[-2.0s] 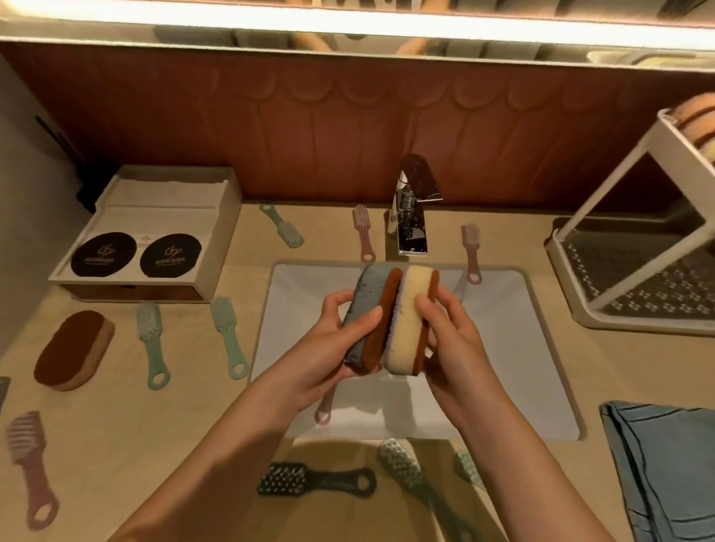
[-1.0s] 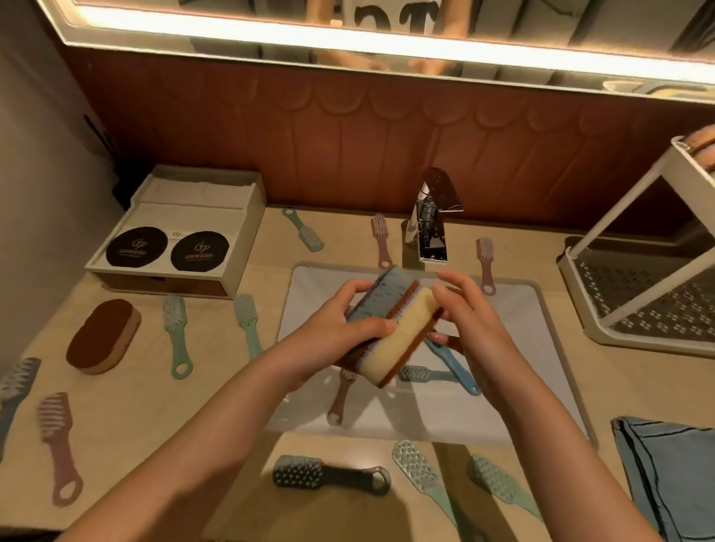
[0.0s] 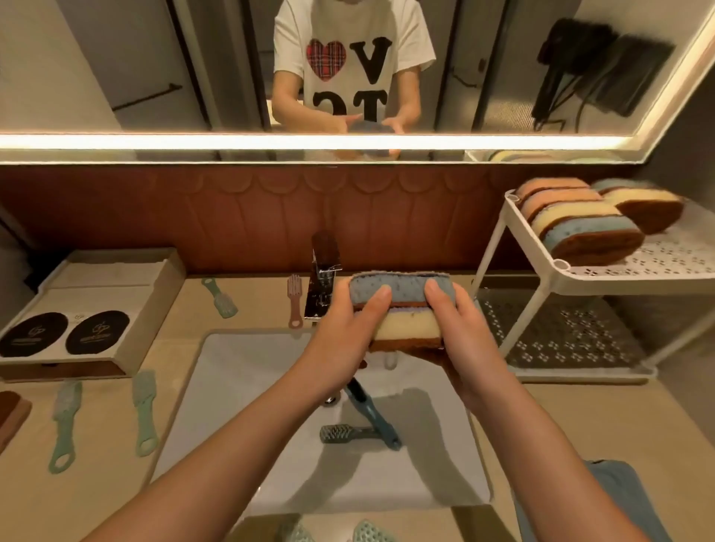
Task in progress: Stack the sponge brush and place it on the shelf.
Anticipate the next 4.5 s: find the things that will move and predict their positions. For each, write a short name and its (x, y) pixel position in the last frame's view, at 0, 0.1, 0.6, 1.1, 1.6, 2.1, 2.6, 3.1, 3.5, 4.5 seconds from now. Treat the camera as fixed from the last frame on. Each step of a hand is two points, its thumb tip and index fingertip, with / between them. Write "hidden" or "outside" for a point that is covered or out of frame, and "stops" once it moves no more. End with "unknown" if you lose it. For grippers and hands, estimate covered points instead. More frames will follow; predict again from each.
blue sponge: (402, 291) (428, 275) (556, 214) (705, 169) (687, 196) (633, 214) (623, 215) (637, 212) (647, 209) (647, 209)
yellow sponge: (406, 330) (444, 313) (621, 242) outside (703, 225) (664, 237) (657, 240) (694, 239) outside hidden
left hand: (385, 282)/(381, 276) (414, 264)/(411, 266) (567, 192)/(545, 208) (621, 188)/(605, 190) (614, 216)/(588, 190) (612, 215)/(589, 191) (612, 218)/(589, 193) (620, 228)/(599, 225) (456, 307)/(445, 302) outside/(3, 470)
right hand: (425, 279)/(414, 277) (456, 264)/(442, 261) (637, 216)/(591, 204) outside outside (690, 197)/(673, 210) (689, 198)/(677, 219) (660, 199)/(648, 199) (485, 265)/(474, 272) (150, 427)/(159, 426)

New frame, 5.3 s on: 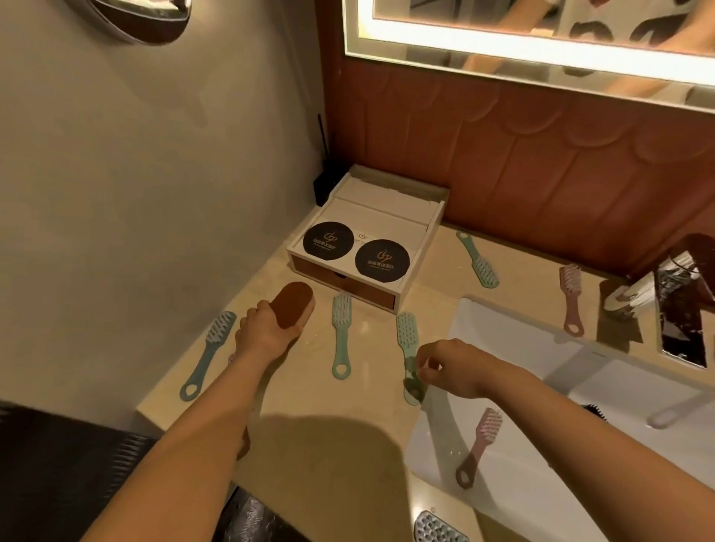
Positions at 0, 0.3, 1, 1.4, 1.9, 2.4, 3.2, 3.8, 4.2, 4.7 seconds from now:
pink and brown sponge: (292, 306) (341, 286) (530, 373) (569, 393) (671, 432) outside outside outside outside outside
left hand: (301, 323)/(270, 312) (357, 303)/(333, 281) (567, 404)/(538, 309) (599, 379)/(560, 367) outside/(700, 418) outside outside unknown
right hand: (418, 369)/(414, 367) (418, 331)/(411, 334) (561, 355)/(538, 353) (606, 386)/(590, 376) outside/(685, 415) outside unknown

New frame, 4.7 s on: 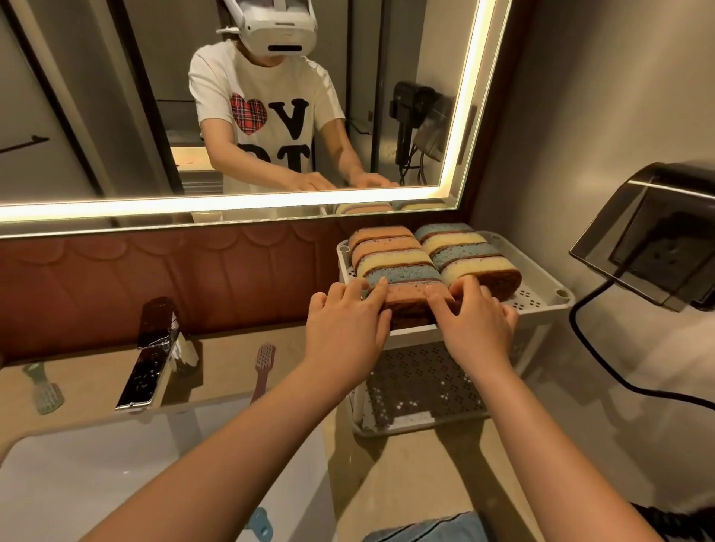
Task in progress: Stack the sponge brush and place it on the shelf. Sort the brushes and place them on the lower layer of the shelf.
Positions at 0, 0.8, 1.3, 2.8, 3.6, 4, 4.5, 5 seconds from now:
light green brush: outside outside outside outside (303, 455) (306, 463) (343, 452) (398, 432)
light green brush: outside outside outside outside (399, 399) (389, 414) (383, 418) (383, 418)
left hand: (391, 302)/(387, 263) (99, 498)/(131, 462) outside (66, 537)/(80, 538) (260, 422)/(270, 421) (266, 428)/(275, 430) (307, 433)/(308, 436) (357, 415)/(354, 406)
right hand: (432, 283)/(447, 294) (139, 505)/(141, 485) outside outside/(226, 527) (390, 400)/(388, 387) (375, 410)/(372, 408) (373, 408)/(361, 405) (377, 426)/(373, 416)

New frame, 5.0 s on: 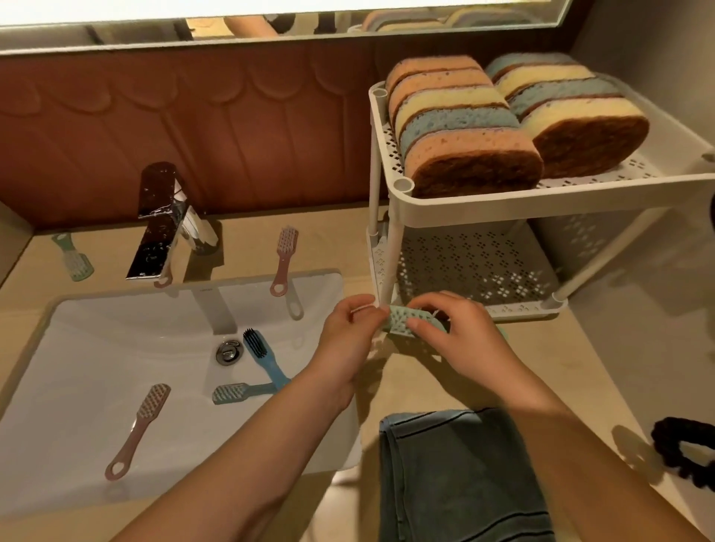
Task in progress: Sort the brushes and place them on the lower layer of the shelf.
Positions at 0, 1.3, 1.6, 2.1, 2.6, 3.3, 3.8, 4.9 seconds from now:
light green brush: (430, 325) (419, 300) (432, 296) stops
pink brush: (139, 430) (139, 430) (139, 430) (139, 430) (139, 430) (155, 411) (153, 428) (214, 368)
gray-blue brush: (245, 391) (245, 391) (245, 391) (245, 391) (245, 391) (223, 419) (203, 408) (304, 334)
left hand: (384, 303)/(381, 294) (393, 271)/(389, 271) (357, 312)/(367, 312) (221, 390)/(224, 395) (140, 421)/(123, 417) (162, 408)/(147, 400) (165, 411)/(159, 419) (226, 349)/(227, 320)
right hand: (406, 317)/(403, 306) (416, 293)/(410, 286) (397, 325)/(387, 322) (283, 384)/(275, 388) (237, 405)/(238, 388) (220, 416)/(228, 398) (198, 401)/(215, 399) (305, 332)/(311, 306)

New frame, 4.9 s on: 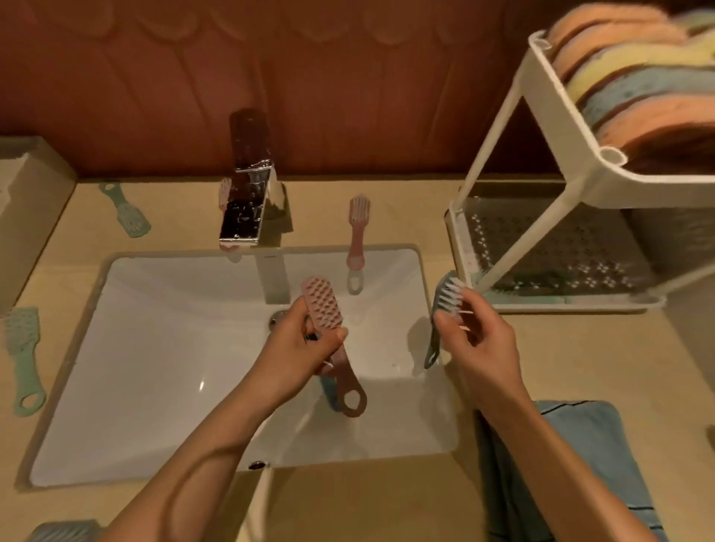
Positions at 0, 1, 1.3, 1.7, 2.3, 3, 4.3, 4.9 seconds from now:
pink brush: (334, 345) (435, 333) (440, 336) (450, 338) (483, 344) (554, 245) (496, 243) (494, 242)
gray-blue brush: (442, 316) (503, 258) (505, 263) (503, 262) (519, 263) stops
left hand: (343, 325)/(337, 294) (437, 312)/(448, 302) (441, 316)/(453, 305) (452, 319)/(465, 308) (498, 329)/(503, 313) (551, 246)/(538, 232) (535, 249)/(515, 247) (536, 250)/(511, 248)
right hand: (433, 313)/(440, 285) (494, 257)/(488, 252) (497, 267)/(494, 249) (504, 270)/(503, 243) (521, 292)/(508, 292) (563, 254)/(574, 220) (490, 252)/(489, 234) (490, 250)/(507, 236)

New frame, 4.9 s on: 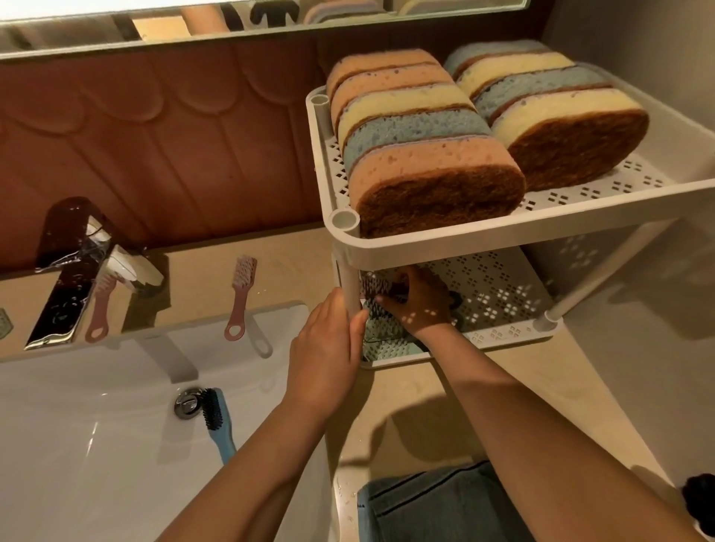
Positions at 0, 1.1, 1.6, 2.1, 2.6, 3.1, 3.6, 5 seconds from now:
pink brush: (102, 306) (102, 306) (102, 306) (102, 306) (102, 306) (102, 306) (89, 307) (58, 434)
pink brush: (240, 297) (240, 297) (240, 297) (240, 297) (240, 297) (238, 296) (231, 306) (161, 386)
left hand: (366, 306)/(356, 304) (364, 305)/(356, 298) (366, 305)/(361, 297) (243, 388)/(251, 388) (50, 385)/(71, 390) (83, 343)/(80, 356) (81, 348)/(86, 351) (3, 458)/(29, 451)
right hand: (375, 296)/(396, 276) (378, 293)/(392, 282) (392, 297)/(393, 299) (288, 394)/(278, 386) (200, 337)/(205, 350) (224, 334)/(219, 335) (214, 341)/(210, 336) (155, 404)/(152, 387)

